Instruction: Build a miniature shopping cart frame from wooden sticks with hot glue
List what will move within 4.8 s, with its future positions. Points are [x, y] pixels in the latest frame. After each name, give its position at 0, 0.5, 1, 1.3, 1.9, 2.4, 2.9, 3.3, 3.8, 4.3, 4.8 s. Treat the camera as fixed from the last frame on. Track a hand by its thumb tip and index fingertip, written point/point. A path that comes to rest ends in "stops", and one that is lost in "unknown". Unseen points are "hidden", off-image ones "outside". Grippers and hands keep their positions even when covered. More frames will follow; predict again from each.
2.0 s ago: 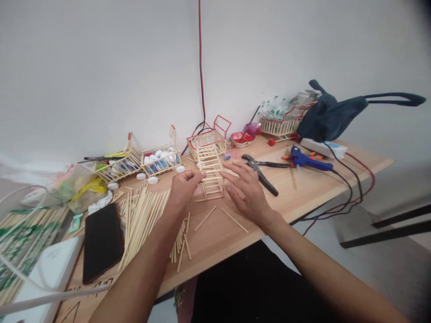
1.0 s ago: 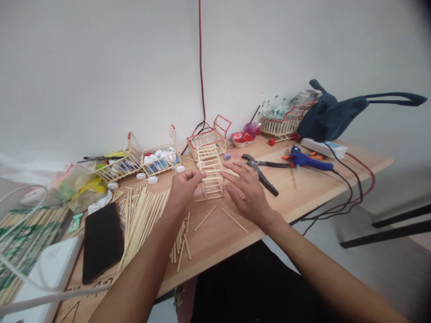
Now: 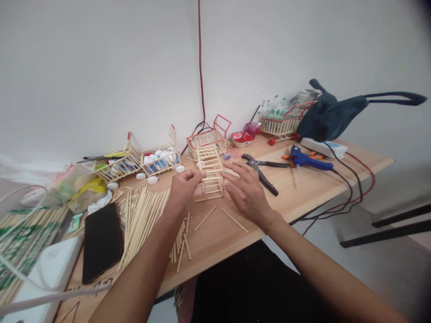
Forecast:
right hand: [229, 187]/[221, 174] [224, 193]/[213, 176] [221, 197]/[208, 181] [221, 197]/[208, 181] [221, 197]/[210, 180] [227, 189]/[220, 173] [228, 189]/[220, 174] [226, 189]/[223, 164] [215, 187]/[211, 161] [215, 193]/[211, 170] [218, 189]/[217, 161]

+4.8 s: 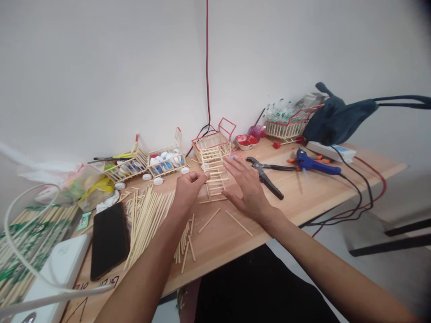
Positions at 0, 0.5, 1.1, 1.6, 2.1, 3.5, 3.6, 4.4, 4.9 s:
right hand: [223, 192]/[223, 163] [222, 192]/[219, 170] [222, 156]/[227, 167] [219, 158]/[227, 168] [220, 160]/[227, 172] stops

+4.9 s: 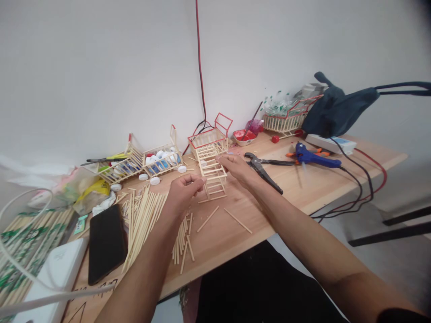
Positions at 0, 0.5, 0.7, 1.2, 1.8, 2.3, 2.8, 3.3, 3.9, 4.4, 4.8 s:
left hand: [208, 178]/[202, 187] [192, 173]/[201, 181] [192, 177]/[203, 185] [189, 170]/[190, 185] [203, 175]/[206, 168] [213, 182]/[218, 179] [213, 182]/[218, 179] [213, 182]/[217, 180] [213, 181]/[218, 179] [210, 180]/[216, 170] [187, 170]/[180, 163]

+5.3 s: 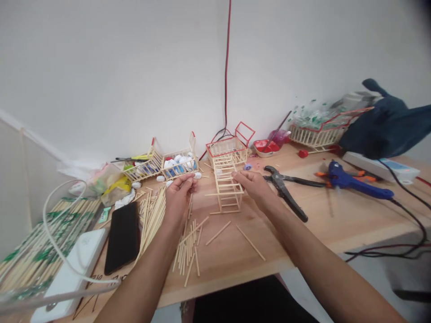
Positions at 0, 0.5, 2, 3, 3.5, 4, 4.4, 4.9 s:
left hand: [195, 179]/[193, 176] [194, 179]/[195, 177] [219, 212]/[221, 215] [186, 179]/[187, 185] [181, 176]/[182, 191] [175, 175]/[178, 182] [176, 174]/[181, 186] [184, 181]/[183, 177]

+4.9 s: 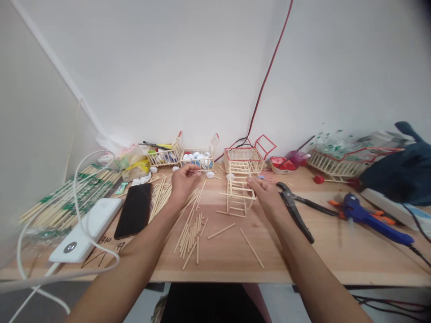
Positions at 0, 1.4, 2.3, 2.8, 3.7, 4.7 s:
left hand: [201, 173]/[200, 170] [221, 183]/[220, 184] [229, 192]/[221, 202] stops

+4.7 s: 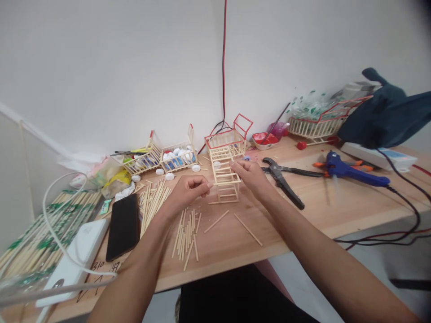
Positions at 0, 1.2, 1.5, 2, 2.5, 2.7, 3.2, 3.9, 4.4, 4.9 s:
unpainted wooden stick cart frame: [225, 179] [225, 179] [225, 178] [225, 179] [225, 178] [225, 179] [225, 178] [224, 177] [225, 177] [216, 179]
left hand: [213, 184]/[205, 196] [214, 184]/[206, 196] [213, 184]/[206, 196] [214, 184]/[206, 197] [214, 184]/[206, 196] [213, 184]/[206, 196] [200, 171]/[205, 183] [214, 175]/[212, 172] [222, 179]/[217, 177] [204, 170]/[198, 164]
right hand: [230, 163]/[239, 174] [230, 163]/[240, 175] [230, 163]/[240, 174] [230, 163]/[239, 175] [230, 163]/[239, 174] [230, 163]/[240, 174] [230, 162]/[242, 174] [231, 163]/[240, 175] [233, 162]/[239, 175] [232, 168]/[234, 182]

